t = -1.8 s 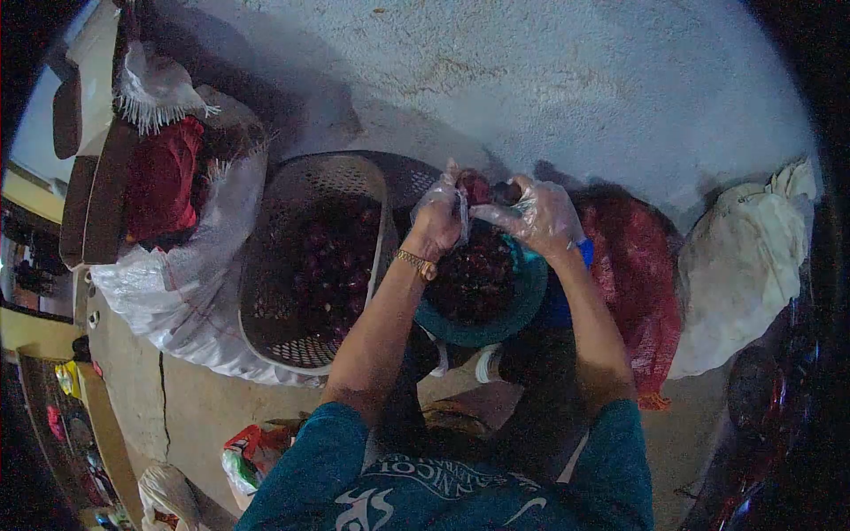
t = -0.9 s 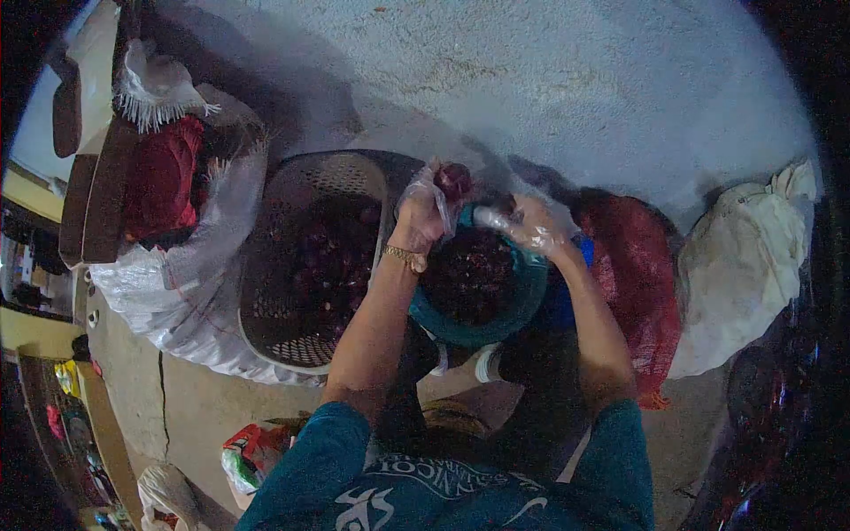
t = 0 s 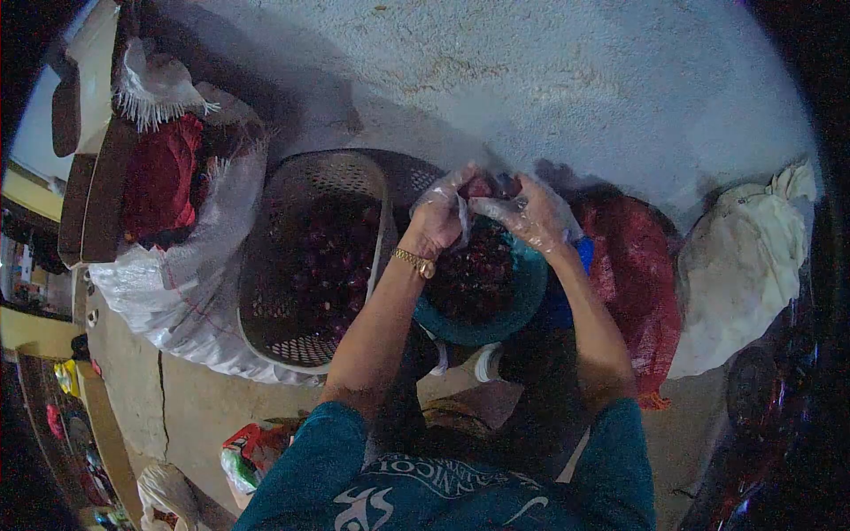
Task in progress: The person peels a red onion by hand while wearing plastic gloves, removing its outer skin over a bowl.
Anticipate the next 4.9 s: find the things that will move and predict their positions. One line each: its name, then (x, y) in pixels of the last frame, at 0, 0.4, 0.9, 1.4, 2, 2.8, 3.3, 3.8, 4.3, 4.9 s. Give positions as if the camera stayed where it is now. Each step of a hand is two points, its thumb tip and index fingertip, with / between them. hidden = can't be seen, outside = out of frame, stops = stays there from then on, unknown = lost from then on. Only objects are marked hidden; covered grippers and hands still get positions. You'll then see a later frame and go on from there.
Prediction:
small dark knife: (507, 189) (508, 191) (508, 192) (506, 195) (496, 223) (513, 188) (506, 205) (500, 214) (509, 192) (519, 187)
left hand: (469, 165)/(476, 174) (468, 164)/(486, 173) (467, 161)/(486, 166) (469, 160)/(485, 161) (451, 149)/(471, 172) (467, 162)/(485, 177) (456, 168)/(476, 171) (451, 156)/(467, 164) (453, 156)/(477, 162) (469, 160)/(488, 152)
right hand: (480, 209)/(510, 181) (487, 217)/(522, 183) (481, 213)/(512, 186) (487, 211)/(510, 193) (482, 243)/(507, 223) (493, 213)/(523, 178) (484, 220)/(512, 207) (486, 234)/(516, 217) (491, 207)/(522, 188) (494, 203)/(526, 192)

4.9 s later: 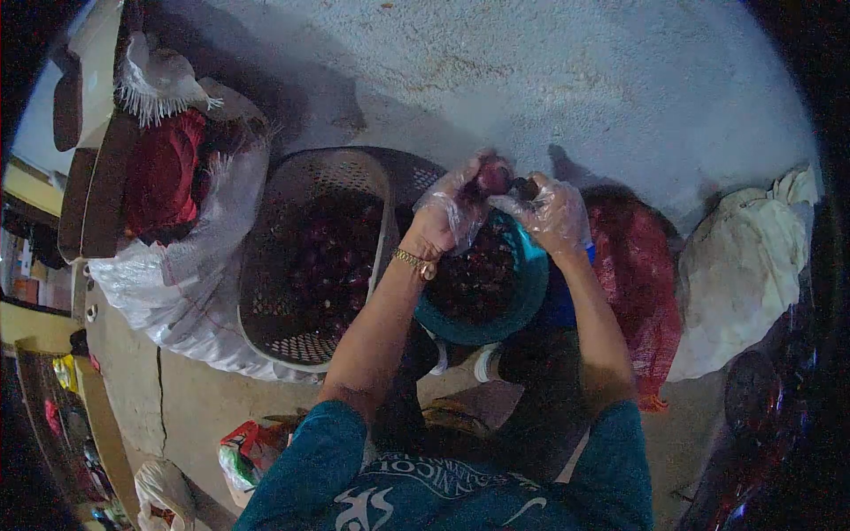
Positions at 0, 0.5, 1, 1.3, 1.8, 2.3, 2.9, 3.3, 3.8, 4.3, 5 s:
red onion: (493, 177) (490, 178) (487, 169) (482, 164) (473, 168) (482, 164) (482, 175) (481, 175) (480, 175) (473, 167) (462, 172)
small dark knife: (523, 189) (521, 187) (514, 177) (516, 164) (504, 171) (516, 172) (507, 179) (505, 179) (503, 182) (504, 177) (490, 181)
left hand: (473, 160)/(493, 152) (468, 154)/(493, 154) (468, 152)/(488, 151) (463, 151)/(479, 145) (455, 148)/(471, 148) (474, 148)/(490, 144) (475, 153)/(485, 151) (473, 153)/(484, 149) (479, 159)/(484, 148) (460, 151)/(471, 147) (432, 154)/(476, 152)
right hand: (497, 204)/(530, 193) (494, 203)/(527, 191) (485, 193)/(513, 170) (492, 175)/(516, 159) (483, 195)/(514, 156) (494, 194)/(523, 166) (488, 202)/(517, 171) (489, 203)/(518, 171) (487, 204)/(513, 170) (486, 191)/(517, 173) (464, 197)/(488, 162)

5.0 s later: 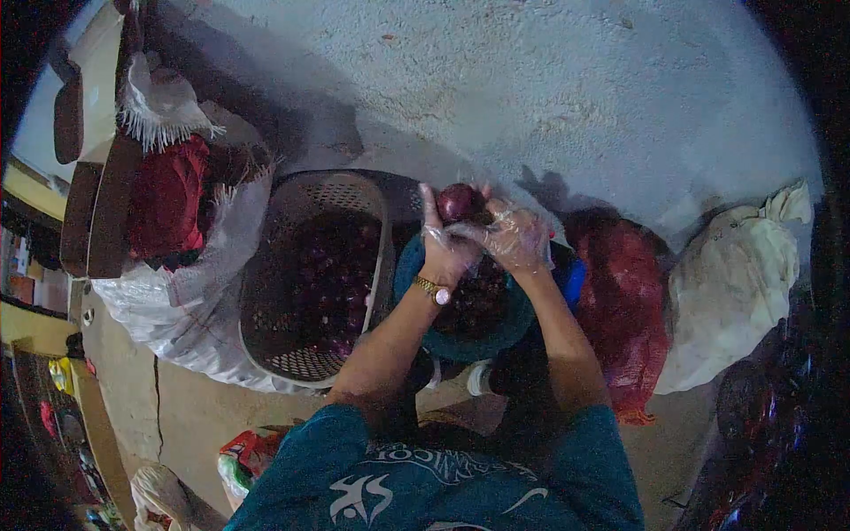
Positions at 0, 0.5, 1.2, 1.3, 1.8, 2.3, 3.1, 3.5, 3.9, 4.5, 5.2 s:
red onion: (457, 204) (450, 206) (463, 206) (467, 204) (471, 194) stops
small dark knife: (483, 215) (478, 216) (506, 195) (511, 195) (516, 196) (502, 202) stops
left hand: (429, 187)/(471, 185) (413, 187)/(467, 187) (444, 185)/(467, 182) (446, 183)/(470, 182) (448, 175)/(476, 176) (458, 179)/(470, 171) (464, 181)/(465, 172) (463, 182)/(465, 171) (466, 181)/(466, 171) (475, 188)/(466, 172) (476, 189)/(467, 171)
right hand: (458, 230)/(482, 196) (456, 232)/(485, 211) (492, 198)/(496, 191) (492, 199)/(494, 191) (485, 208)/(496, 198) (480, 221)/(506, 202) (480, 220)/(508, 204) (477, 220)/(507, 207) (477, 221)/(507, 200) (476, 220)/(501, 211) (482, 215)/(507, 198)

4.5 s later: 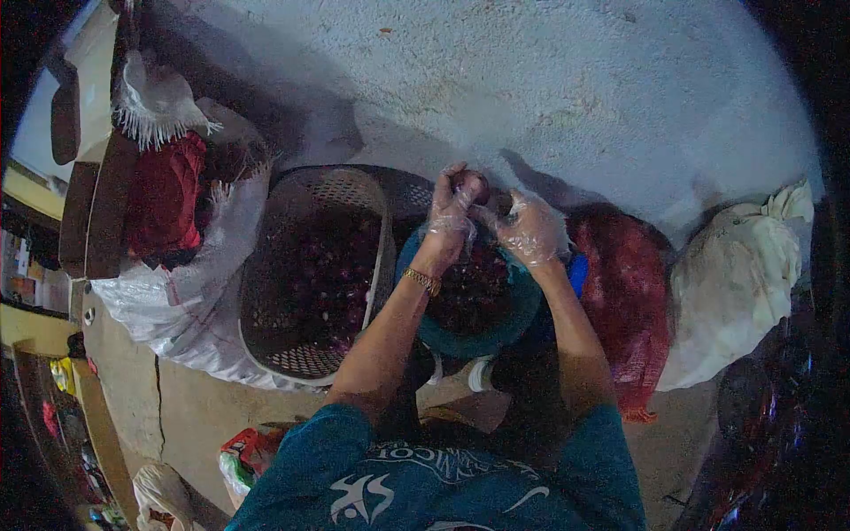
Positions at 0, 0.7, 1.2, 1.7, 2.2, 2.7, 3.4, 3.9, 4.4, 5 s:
red onion: (471, 187) (472, 188) (469, 185) (464, 184) (458, 183) (455, 185) (450, 188) (463, 187) (471, 193) (469, 193)
left hand: (476, 183)/(467, 167) (477, 184)/(468, 166) (480, 187)/(465, 165) (469, 182)/(457, 164) (444, 177)/(457, 172) (436, 175)/(464, 178) (436, 175)/(467, 171) (426, 163)/(466, 165) (441, 162)/(477, 175) (439, 161)/(469, 173)
right hand: (478, 216)/(503, 206) (483, 211)/(509, 193) (481, 212)/(503, 200) (479, 210)/(501, 198) (469, 206)/(495, 198) (462, 208)/(491, 194) (466, 212)/(495, 191) (469, 219)/(496, 198) (470, 223)/(503, 198) (469, 208)/(496, 204)

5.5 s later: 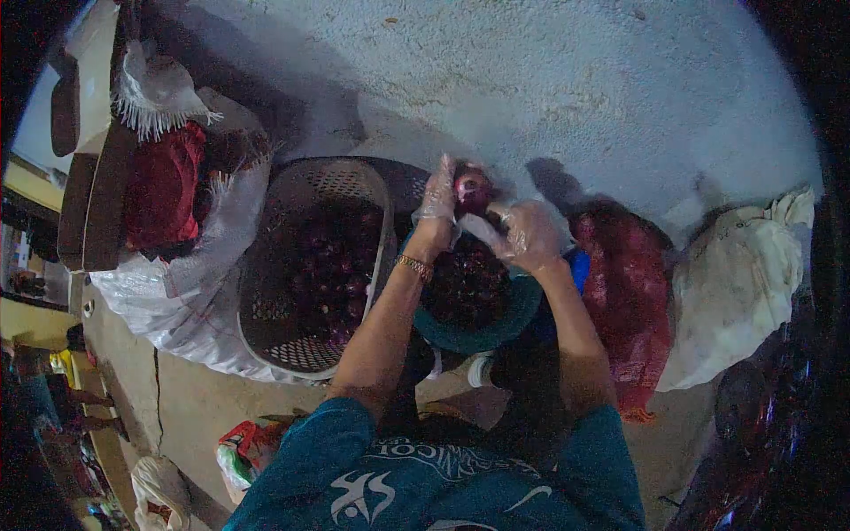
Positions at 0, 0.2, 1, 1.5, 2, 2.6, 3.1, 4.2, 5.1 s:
red onion: (471, 190) (471, 190) (472, 190) (446, 180) (455, 186) (473, 186) (475, 185) (473, 183) (480, 185)
small dark knife: (494, 219) (492, 227) (501, 208) (496, 225) (500, 205) (497, 199) (497, 199) (497, 206) hidden
left hand: (443, 153)/(473, 167) (443, 152)/(477, 168) (447, 158)/(478, 172) (416, 160)/(451, 162) (442, 171)/(459, 169) (445, 165)/(476, 169) (447, 165)/(474, 165) (449, 163)/(477, 168) (467, 169)/(483, 166)
right hand: (470, 226)/(496, 222) (470, 240)/(497, 232) (473, 222)/(487, 212) (478, 243)/(494, 236) (485, 216)/(507, 194) (467, 214)/(495, 191) (471, 208)/(497, 193) (475, 212)/(491, 209) (488, 207)/(507, 204)

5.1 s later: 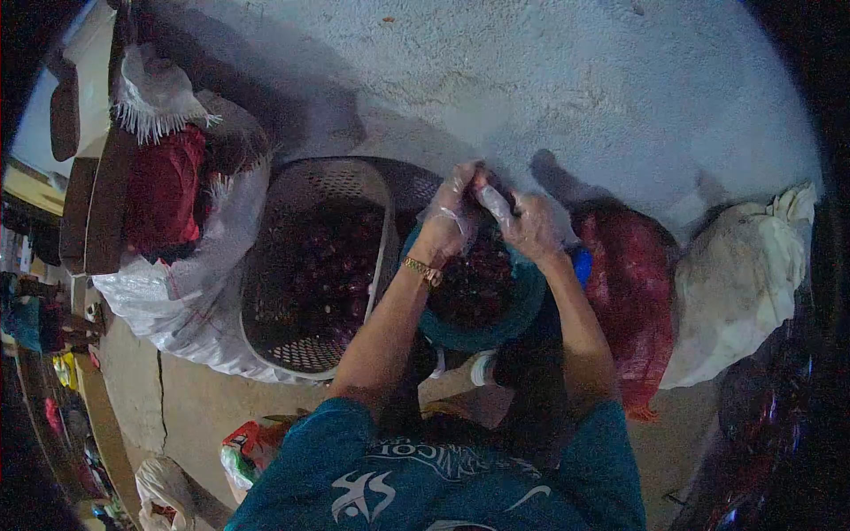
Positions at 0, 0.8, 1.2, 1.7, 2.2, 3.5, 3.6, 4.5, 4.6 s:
red onion: (481, 183) (480, 186) (483, 187) (470, 194) (468, 191) (478, 190) (478, 190) (466, 190) (463, 187)
small dark knife: hidden (507, 198) (509, 200) (493, 220) (500, 206) (504, 203) (504, 202) (496, 216) (498, 215)
left hand: (467, 167)/(483, 164) (459, 161)/(483, 174) (464, 165)/(488, 172) (458, 159)/(475, 173) (447, 156)/(467, 177) (459, 160)/(477, 178) (459, 161)/(477, 179) (445, 155)/(465, 176) (437, 153)/(461, 171)
right hand: (489, 205)/(508, 202) (482, 213)/(515, 191) (493, 204)/(516, 196) (475, 230)/(500, 225) (479, 222)/(506, 203) (478, 220)/(510, 195) (476, 220)/(509, 193) (475, 225)/(501, 217) (480, 225)/(504, 212)

